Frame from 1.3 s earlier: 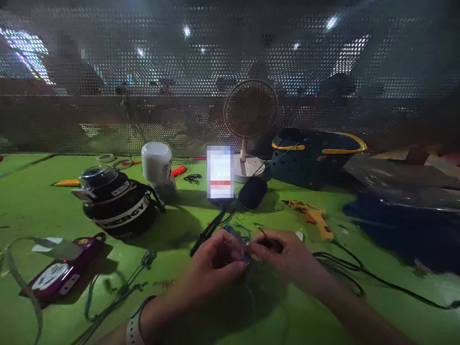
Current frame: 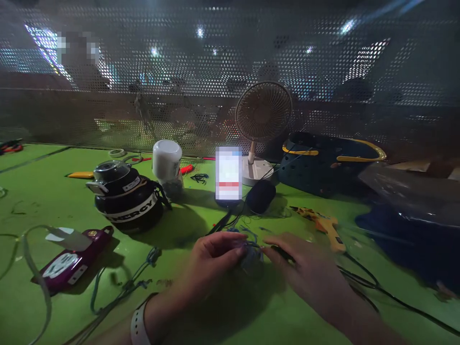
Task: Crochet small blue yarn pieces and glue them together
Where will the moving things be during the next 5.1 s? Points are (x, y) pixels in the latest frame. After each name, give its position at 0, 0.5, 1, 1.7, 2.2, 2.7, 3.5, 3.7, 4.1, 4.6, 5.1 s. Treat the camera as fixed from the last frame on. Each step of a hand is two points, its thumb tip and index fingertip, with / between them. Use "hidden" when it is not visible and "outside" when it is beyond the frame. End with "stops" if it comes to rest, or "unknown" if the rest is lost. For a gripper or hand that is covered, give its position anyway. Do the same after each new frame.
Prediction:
dark-handled crochet hook: (273, 248) (276, 251) (279, 252) (283, 257) stops
small blue crocheted yarn piece: (251, 254) (252, 253) (254, 255) (255, 258) (255, 260) (255, 261) stops
left hand: (248, 251)/(246, 238) (248, 252)/(247, 239) (249, 257)/(252, 245) (252, 265)/(256, 256) (253, 268)/(255, 257) (252, 269)/(255, 259) (254, 274)/(257, 262) (253, 272)/(256, 261) stops
right hand: (266, 247)/(264, 247) (270, 248)/(268, 254) (271, 249)/(271, 257) (269, 257)/(268, 260) (270, 258)/(270, 264) (268, 257)/(270, 265) (266, 263)/(267, 271) (268, 263)/(267, 269) (270, 262)/(270, 266) (270, 263)/(269, 268) (263, 264)/(265, 271)

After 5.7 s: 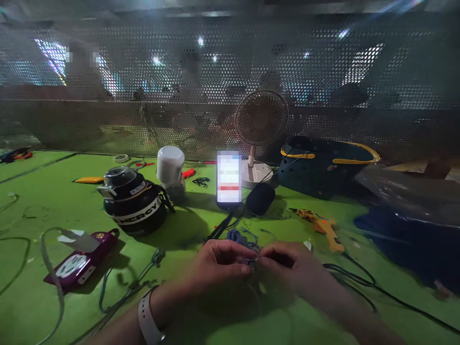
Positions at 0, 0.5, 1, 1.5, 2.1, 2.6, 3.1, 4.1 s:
dark-handled crochet hook: (275, 259) (276, 259) (276, 260) (277, 256) (275, 250) (275, 251) (270, 269) (274, 255)
small blue crocheted yarn piece: (252, 265) (252, 264) (253, 265) (254, 259) (252, 260) (254, 254) (254, 254) (250, 254)
left hand: (254, 274)/(255, 257) (253, 276)/(252, 258) (250, 275)/(251, 258) (251, 272)/(252, 257) (253, 272)/(254, 252) (252, 264)/(253, 256) (250, 256)/(248, 245) (246, 250)/(239, 254)
right hand: (256, 260)/(258, 268) (258, 259)/(261, 270) (259, 260)/(261, 270) (269, 252)/(269, 258) (254, 252)/(255, 259) (260, 249)/(258, 256) (258, 279)/(247, 271) (265, 251)/(262, 258)

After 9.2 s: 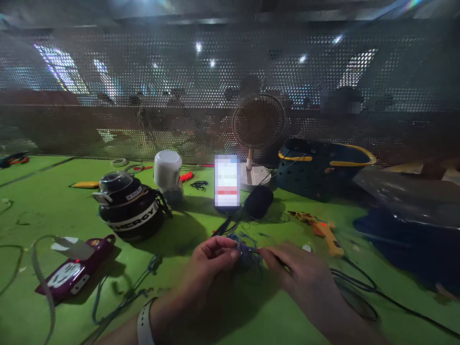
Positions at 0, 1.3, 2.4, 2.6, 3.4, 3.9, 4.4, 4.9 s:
left hand: (241, 252)/(234, 246) (241, 253)/(233, 246) (241, 253)/(232, 245) (240, 253)/(232, 246) (238, 250)/(235, 245) (240, 253)/(238, 247) (237, 251)/(239, 246) (235, 252)/(243, 245)
right hand: (265, 251)/(260, 255) (258, 251)/(257, 261) (259, 251)/(258, 260) (255, 249)/(259, 268) (254, 251)/(259, 270) (256, 255)/(252, 255) (256, 255)/(250, 254) (256, 254)/(249, 258)

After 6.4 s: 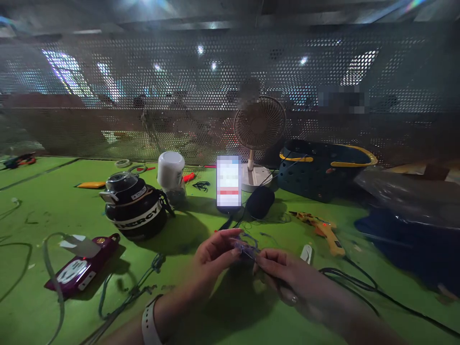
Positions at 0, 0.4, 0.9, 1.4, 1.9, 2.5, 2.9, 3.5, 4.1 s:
dark-handled crochet hook: (275, 280) (271, 277) (264, 259) (259, 264) (260, 268) (269, 274) (272, 271) (270, 273) (266, 254)
left hand: (240, 249)/(242, 233) (241, 248)/(241, 239) (240, 247)/(239, 242) (241, 251)/(239, 243) (240, 255)/(242, 249) (237, 254)/(246, 254) (242, 260)/(244, 253) (242, 260)/(243, 252) (246, 260)/(245, 250)
right hand: (253, 254)/(256, 272) (252, 257)/(255, 268) (252, 260)/(245, 248) (250, 261)/(243, 250) (254, 263)/(239, 257) (254, 267)/(246, 275) (255, 265)/(254, 284) (259, 267)/(247, 255) (256, 256)/(255, 262)

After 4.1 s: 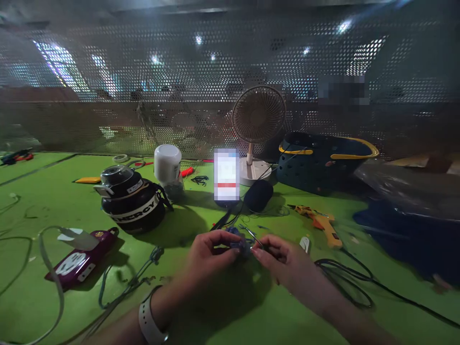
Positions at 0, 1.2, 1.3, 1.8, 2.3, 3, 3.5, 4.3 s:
dark-handled crochet hook: (263, 245) (267, 255) (269, 255) (262, 276) (272, 265) (270, 259) (270, 249) (265, 272)
small blue crocheted yarn piece: (244, 250) (248, 249) (249, 252) (252, 266) (251, 257) (250, 256) (245, 248) (250, 270)
left hand: (243, 251)/(242, 242) (247, 256)/(243, 248) (248, 256)/(245, 250) (252, 270)/(255, 265) (252, 262)/(246, 254) (251, 263)/(246, 257) (241, 243)/(239, 237) (255, 268)/(254, 262)
right hand: (253, 248)/(251, 253) (259, 254)/(254, 240) (260, 254)/(257, 253) (263, 276)/(262, 283) (260, 267)/(262, 275) (260, 262)/(262, 272) (259, 252)/(258, 251) (267, 283)/(267, 287)

